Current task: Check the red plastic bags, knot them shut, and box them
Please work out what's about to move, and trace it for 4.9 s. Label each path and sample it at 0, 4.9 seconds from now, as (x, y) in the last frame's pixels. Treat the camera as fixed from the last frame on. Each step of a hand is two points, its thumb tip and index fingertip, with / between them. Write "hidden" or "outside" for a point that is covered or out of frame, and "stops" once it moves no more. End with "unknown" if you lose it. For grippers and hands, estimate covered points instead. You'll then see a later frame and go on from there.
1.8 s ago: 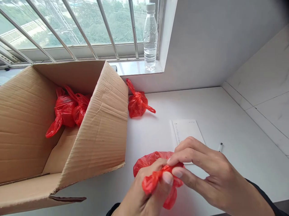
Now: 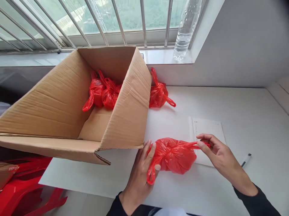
red plastic bag: (158, 95) (173, 114)
left hand: (158, 167)/(157, 147) (167, 129)/(170, 122)

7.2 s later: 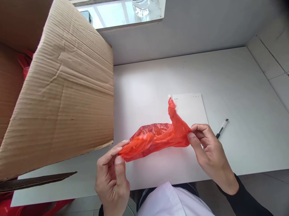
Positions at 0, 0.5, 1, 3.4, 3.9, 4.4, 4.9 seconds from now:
red plastic bag: (154, 138) (152, 145) (147, 146) (148, 148) (145, 150) stops
left hand: (121, 159)/(121, 149) (119, 167)/(115, 158) (124, 178)/(117, 167) (130, 158)/(126, 151) (122, 155)/(122, 157) (114, 153)/(116, 153) (121, 154)/(122, 155)
right hand: (189, 134)/(188, 131) (203, 144)/(206, 137) (167, 155)/(161, 158) (153, 136)/(148, 145) (147, 148)/(148, 143) (154, 148)/(146, 147) (148, 143)/(146, 143)

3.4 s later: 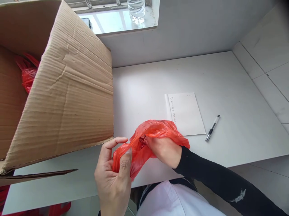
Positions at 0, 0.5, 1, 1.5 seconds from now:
left hand: (130, 148)/(126, 144) (122, 147)/(123, 150) (116, 145)/(117, 146) (122, 146)/(123, 148)
right hand: (151, 130)/(147, 140) (146, 144)/(147, 139) (152, 143)/(145, 144) (146, 140)/(145, 140)

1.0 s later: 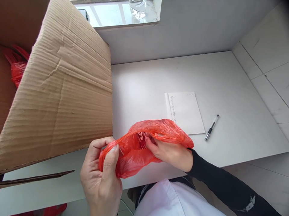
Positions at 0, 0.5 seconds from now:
left hand: (115, 145)/(116, 146) (121, 146)/(123, 148)
right hand: (152, 143)/(145, 143) (146, 139)/(144, 140)

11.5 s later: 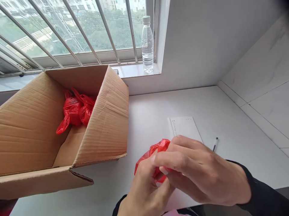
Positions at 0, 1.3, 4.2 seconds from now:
red plastic bag: (153, 157) (157, 162) (155, 167)
left hand: (173, 169)/(174, 172) (149, 160)/(157, 161) (143, 180)/(152, 173)
right hand: (168, 168)/(154, 168) (159, 146)/(152, 147) (173, 146)/(172, 146)

